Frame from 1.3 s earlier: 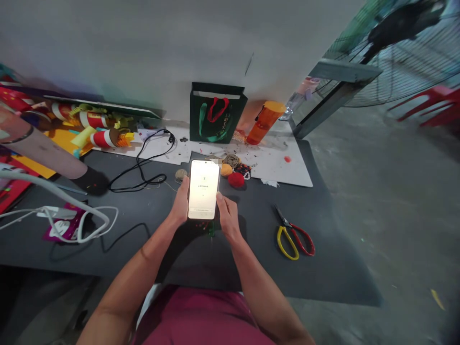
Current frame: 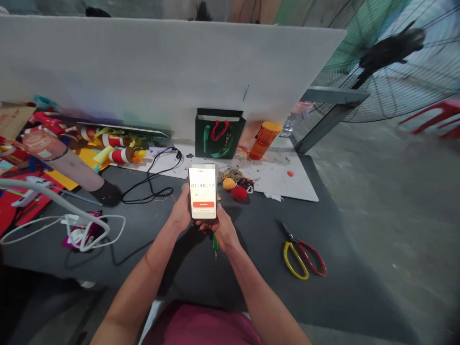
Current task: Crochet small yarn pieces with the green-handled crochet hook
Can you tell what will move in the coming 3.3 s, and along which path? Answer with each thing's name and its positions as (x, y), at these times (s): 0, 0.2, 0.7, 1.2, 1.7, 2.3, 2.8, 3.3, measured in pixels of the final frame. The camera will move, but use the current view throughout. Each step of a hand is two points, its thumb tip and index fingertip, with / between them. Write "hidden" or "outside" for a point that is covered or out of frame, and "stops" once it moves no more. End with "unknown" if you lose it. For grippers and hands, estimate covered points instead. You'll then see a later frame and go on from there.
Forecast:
smartphone: (203, 194) (202, 194) (193, 161) (199, 150) (199, 153) (204, 151) (207, 152) (207, 153)
left hand: (189, 185)/(200, 184) (188, 184)/(200, 185) (180, 154)/(190, 154) (188, 143)/(196, 145) (193, 145)/(196, 146) (197, 143)/(202, 145) stops
right hand: (218, 203)/(202, 208) (217, 203)/(201, 207) (201, 213)/(198, 203) (208, 208)/(199, 206) (209, 207)/(199, 207) (208, 207)/(197, 210) stops

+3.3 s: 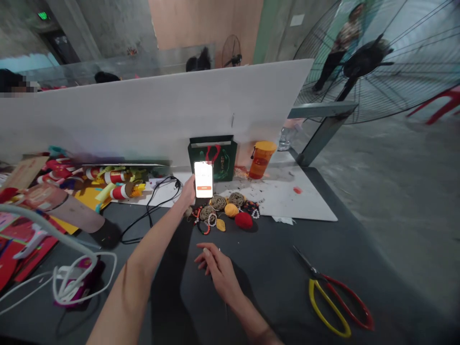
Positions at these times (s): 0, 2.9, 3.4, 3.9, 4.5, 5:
left hand: (195, 173)/(201, 174) (205, 246)/(209, 246) (210, 250)/(214, 244) (212, 250)/(214, 254) (205, 237)/(205, 238) (216, 233)/(218, 224)

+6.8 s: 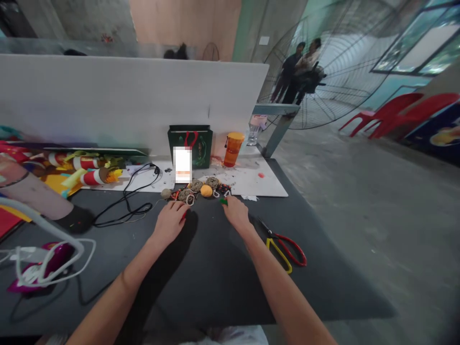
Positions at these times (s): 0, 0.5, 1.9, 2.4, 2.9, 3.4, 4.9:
green-handled crochet hook: (224, 201) (212, 191) (199, 214) (212, 206) (213, 221) (228, 206) (219, 214)
red yarn ball: (184, 216) (180, 212) (159, 214) stops
orange-yellow yarn ball: (206, 191) (205, 191) (191, 224) (159, 201) (146, 197) (197, 235) (193, 236)
left hand: (183, 216)/(190, 207) (179, 216)/(184, 200) (187, 215)/(197, 226) (151, 193)/(168, 198) (153, 196)/(143, 194) (198, 236)/(206, 226) (195, 243)/(196, 229)
right hand: (225, 203)/(223, 202) (207, 195)/(211, 184) (200, 206)/(188, 216) (201, 208)/(206, 214) (198, 232)/(203, 233) (209, 205)/(200, 199) (200, 213)/(201, 226)

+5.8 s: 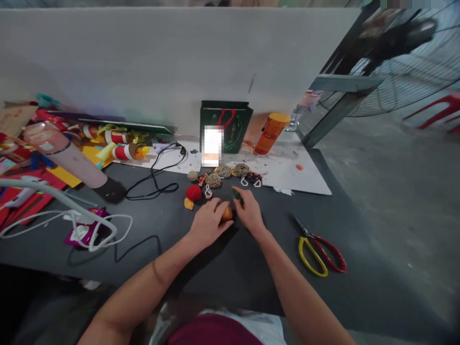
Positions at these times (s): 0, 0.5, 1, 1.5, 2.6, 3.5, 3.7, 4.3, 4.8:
green-handled crochet hook: (236, 195) (228, 200) (230, 203) (230, 204) (221, 182) (278, 214) (292, 229) (315, 214) (280, 230)
red yarn ball: (194, 194) (194, 194) (200, 181) (195, 183) (185, 187) stops
beige yarn ball: (193, 176) (193, 176) (193, 176) (193, 176) (198, 177) (143, 197) (149, 201) (222, 270) (187, 215)
left hand: (230, 220)/(230, 206) (190, 203)/(186, 201) (200, 198)/(197, 184) (194, 197)/(195, 185) (194, 171)/(198, 168) (133, 195)/(145, 189) (151, 197)/(143, 197) (223, 273)/(228, 263) (184, 212)/(188, 207)
right hand: (235, 199)/(230, 188) (231, 201)/(225, 195) (228, 202)/(226, 200) (231, 202)/(229, 206) (202, 187)/(203, 171) (257, 214)/(262, 225) (268, 235)/(274, 247) (294, 216)/(286, 201) (264, 234)/(256, 228)

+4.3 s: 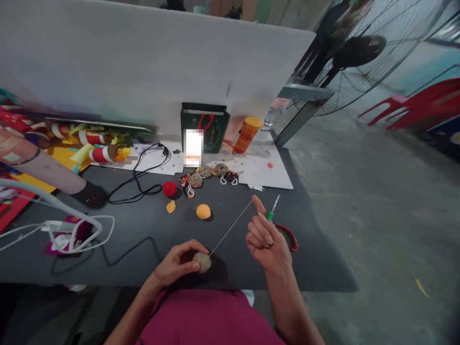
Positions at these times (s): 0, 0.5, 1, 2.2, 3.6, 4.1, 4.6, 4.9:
green-handled crochet hook: (272, 213) (247, 225) (237, 229) (213, 246) (221, 206) (217, 203) (230, 211) (230, 211)
beige yarn ball: (202, 262) (171, 217) (186, 219) stops
small yellow crocheted piece: (171, 206) (171, 206) (171, 206) (171, 206) (189, 185) (201, 194) (179, 188) (175, 189)
left hand: (201, 265)/(206, 256) (168, 216)/(171, 209) (193, 221)/(189, 206) (192, 225)/(196, 233) (189, 187)/(186, 182) (204, 197)/(199, 198) (180, 182)/(180, 190) (178, 183)/(179, 189)
right hand: (257, 215)/(253, 202) (236, 229)/(230, 224) (222, 229)/(218, 232) (203, 246)/(198, 250) (221, 208)/(216, 204) (204, 197)/(203, 192) (199, 187)/(193, 179) (205, 179)/(203, 183)

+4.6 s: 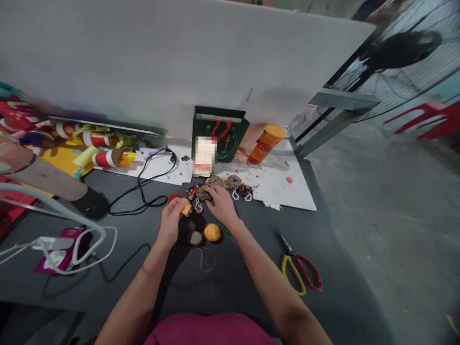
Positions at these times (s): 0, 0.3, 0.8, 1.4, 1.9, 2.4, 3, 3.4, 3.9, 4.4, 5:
small yellow crocheted piece: (186, 208) (182, 211) (198, 208) (198, 209) (204, 214) (203, 215) (201, 226) (204, 219) (204, 218) (207, 215) (215, 208)
round beige crocheted keychain: (203, 193) (211, 195) (221, 200) (210, 208) (210, 210) (208, 210) (204, 217) (209, 213) (206, 211) (206, 211) (218, 204)
left hand: (187, 199)/(187, 207) (186, 200)/(186, 206) (200, 206)/(195, 206) (200, 207)/(196, 206) (208, 215)/(204, 211) (209, 219)/(203, 200) (208, 232)/(209, 212) (212, 224)/(211, 217) (211, 222)/(208, 217) (213, 219)/(211, 214) (210, 214)/(207, 206)
right hand: (207, 201)/(202, 192) (215, 193)/(212, 197) (224, 195)/(218, 202) (216, 204)/(213, 202) (218, 207)/(214, 203) (216, 209)/(211, 202) (199, 224)/(202, 211) (208, 215)/(208, 206) (208, 216)/(207, 217) (215, 213)/(214, 215) (223, 205)/(223, 202)

